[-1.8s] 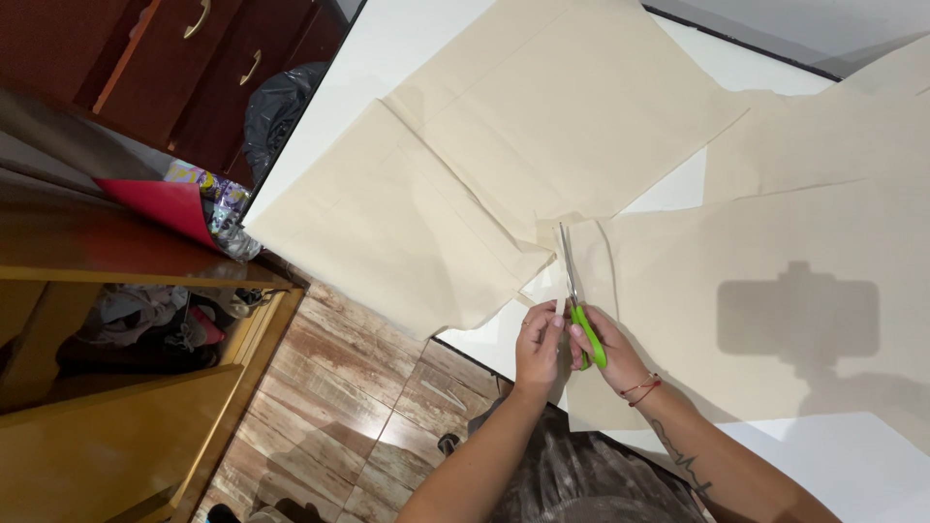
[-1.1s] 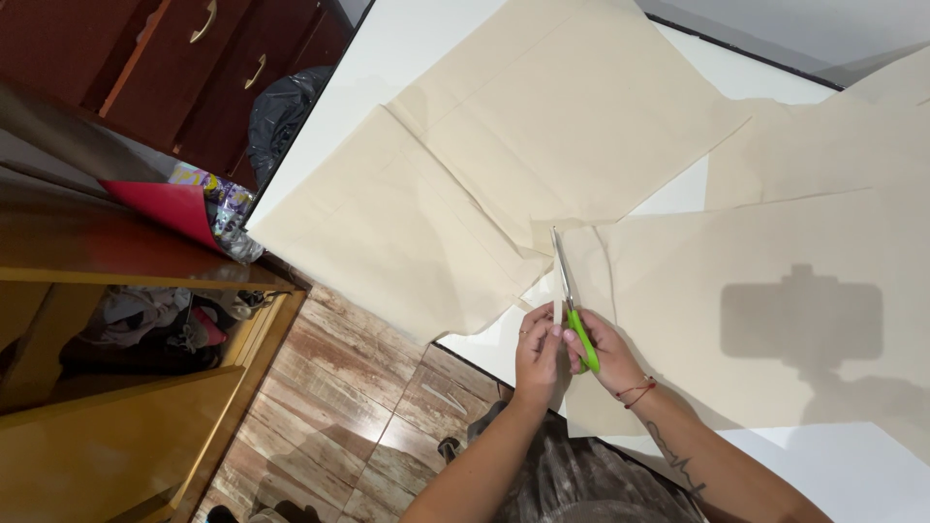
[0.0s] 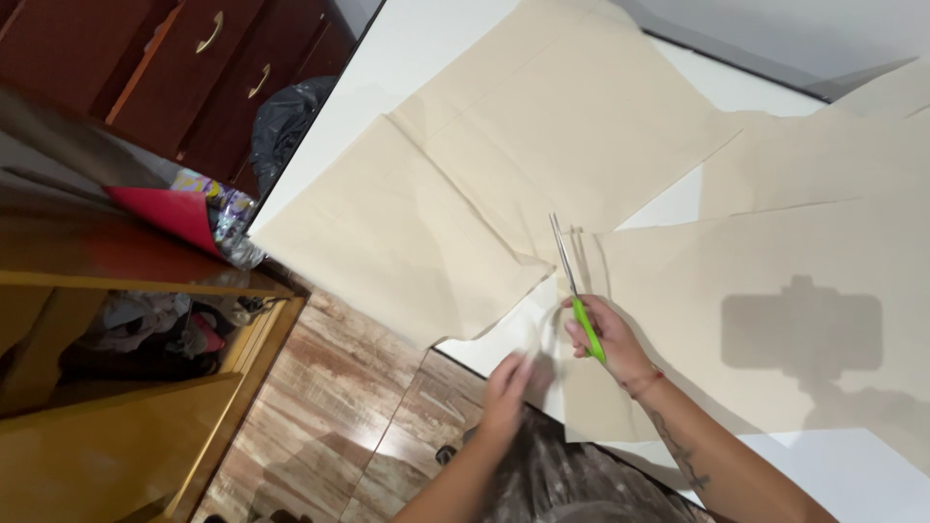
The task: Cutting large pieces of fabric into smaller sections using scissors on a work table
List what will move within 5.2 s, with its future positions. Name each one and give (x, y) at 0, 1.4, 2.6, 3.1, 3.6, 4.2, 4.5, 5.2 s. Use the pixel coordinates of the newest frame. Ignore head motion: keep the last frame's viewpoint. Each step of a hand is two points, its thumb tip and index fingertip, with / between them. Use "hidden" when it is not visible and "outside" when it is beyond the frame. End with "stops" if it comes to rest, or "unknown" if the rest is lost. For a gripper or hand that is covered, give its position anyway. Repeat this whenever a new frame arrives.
green-handled scissors: (575, 295) hidden hidden (608, 229) (691, 248) (596, 500) (525, 471) (480, 429)
large beige fabric sheet: (526, 171) (526, 171) (493, 195) (638, 199) (669, 234) (650, 252) (630, 264) (620, 281)
smaller beige fabric panel: (770, 324) (842, 303) (777, 338) stops
left hand: (529, 363)/(540, 362) (445, 374)/(457, 354) (296, 349)/(298, 342) (592, 444)/(600, 434) (453, 390)/(484, 390) (488, 387)/(495, 396) (490, 393)/(496, 385) (482, 396)/(488, 390)
right hand: (570, 324)/(566, 305) (871, 244)/(903, 225) (677, 139)/(679, 114) (625, 244)/(621, 210) (706, 271)/(710, 240) outside/(590, 483) (527, 503)/(506, 481) (462, 449)/(462, 433)

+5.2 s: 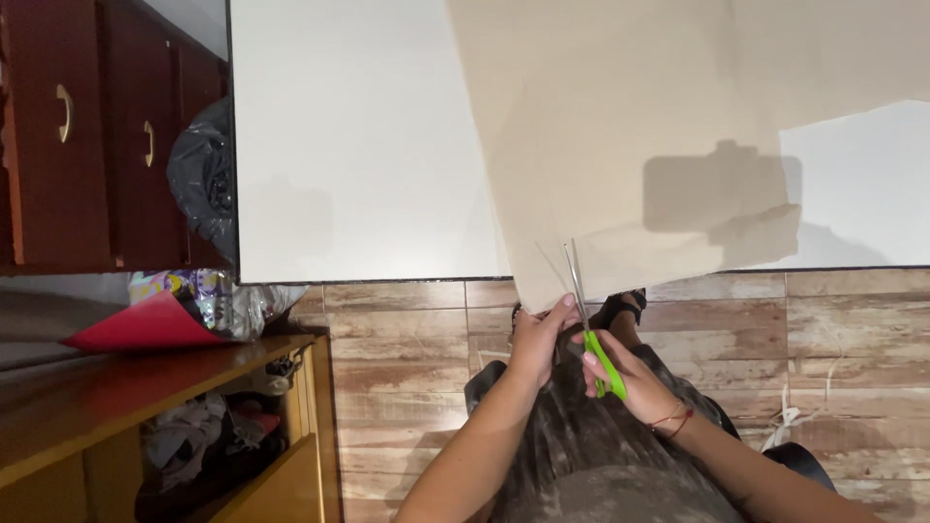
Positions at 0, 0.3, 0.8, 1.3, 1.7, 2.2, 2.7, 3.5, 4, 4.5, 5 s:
green-handled scissors: (587, 327) (589, 334) (591, 339) (594, 337) (590, 311) (588, 314) (586, 291) (581, 267) (575, 261) (573, 240) (566, 216)
large beige fabric sheet: (639, 109) (630, 113) (629, 114) (631, 114) (631, 118) (632, 120) (633, 117) (635, 106) (639, 98) (641, 92) (638, 90)
left hand: (570, 296)/(569, 290) (571, 298)/(566, 287) (559, 289)/(575, 298) (568, 296)/(571, 305) (570, 306)/(593, 298) (562, 308)/(597, 314) (562, 312)/(579, 343) (565, 322)/(576, 309) (563, 325)/(569, 301) (562, 327)/(572, 300) (558, 334)/(571, 327)
right hand: (584, 354)/(570, 343) (585, 359)/(573, 350) (584, 365)/(575, 357) (588, 367)/(577, 356) (584, 333)/(574, 331) (579, 338)/(575, 337) (578, 312)/(566, 311) (571, 289)/(567, 298) (565, 285)/(565, 294) (562, 263)/(570, 280) (556, 234)/(560, 251)

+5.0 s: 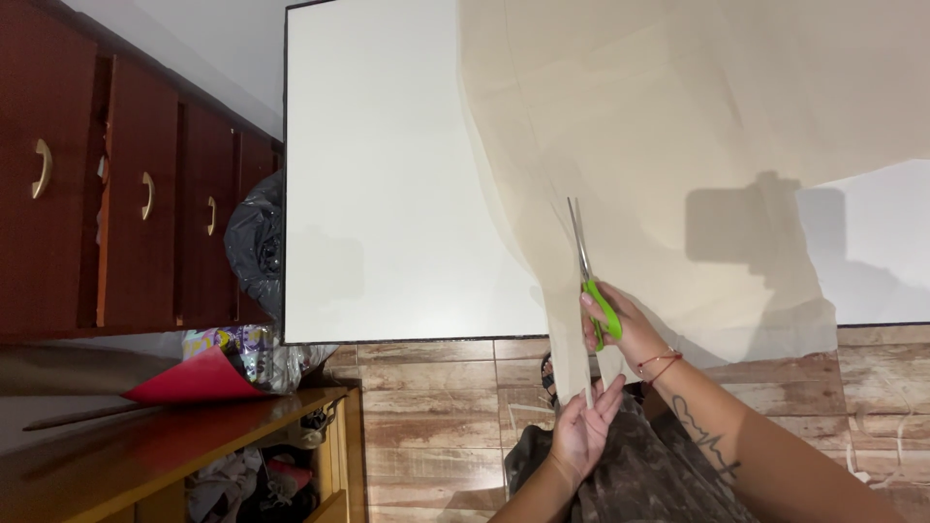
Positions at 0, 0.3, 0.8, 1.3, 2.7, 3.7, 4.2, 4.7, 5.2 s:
green-handled scissors: (587, 279) (587, 276) (579, 255) (579, 250) (564, 225) (561, 206) (556, 195) (555, 203) (567, 237)
large beige fabric sheet: (650, 160) (650, 159) (648, 162) (650, 163) (639, 169) (636, 164) (634, 165) (639, 164) (621, 148)
left hand: (587, 392)/(600, 385) (589, 394)/(599, 389) (583, 395)/(599, 389) (589, 402)/(603, 397) (589, 425)/(606, 412) (591, 433)/(612, 419) (590, 442)/(603, 431) (599, 441)/(602, 430) (534, 314)/(536, 322)
right hand: (577, 297)/(582, 311) (578, 295)/(584, 312) (569, 269)/(574, 288) (569, 269)/(577, 289) (555, 241)/(565, 261) (550, 221)/(560, 239) (548, 204)/(557, 230) (546, 219)/(554, 235) (557, 251)/(559, 264)

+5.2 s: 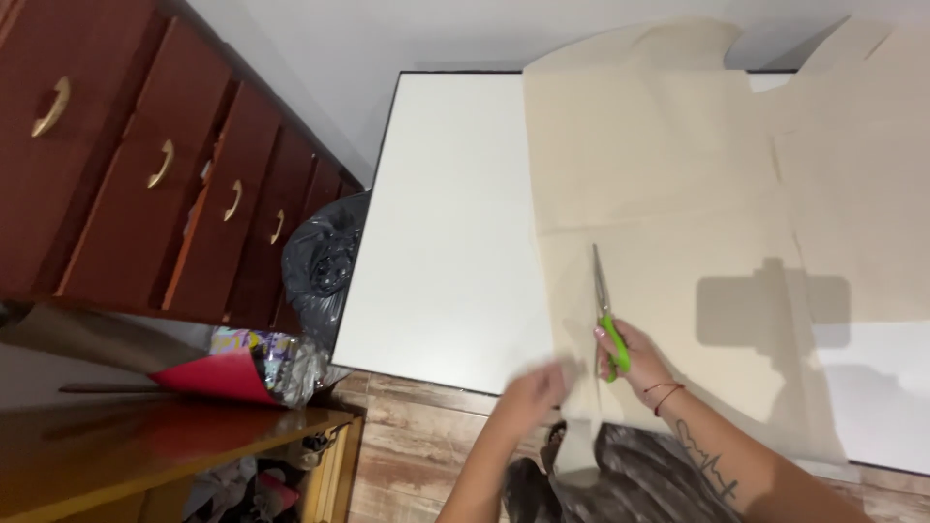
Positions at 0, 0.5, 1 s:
green-handled scissors: (606, 317) (714, 393) (820, 399)
large beige fabric sheet: (671, 247) (665, 246) (696, 258)
left hand: (565, 384)/(565, 391) (571, 323)/(544, 314) (626, 392)/(621, 371)
right hand: (595, 328)/(594, 340) (729, 418)/(711, 377) (829, 432)/(823, 397)

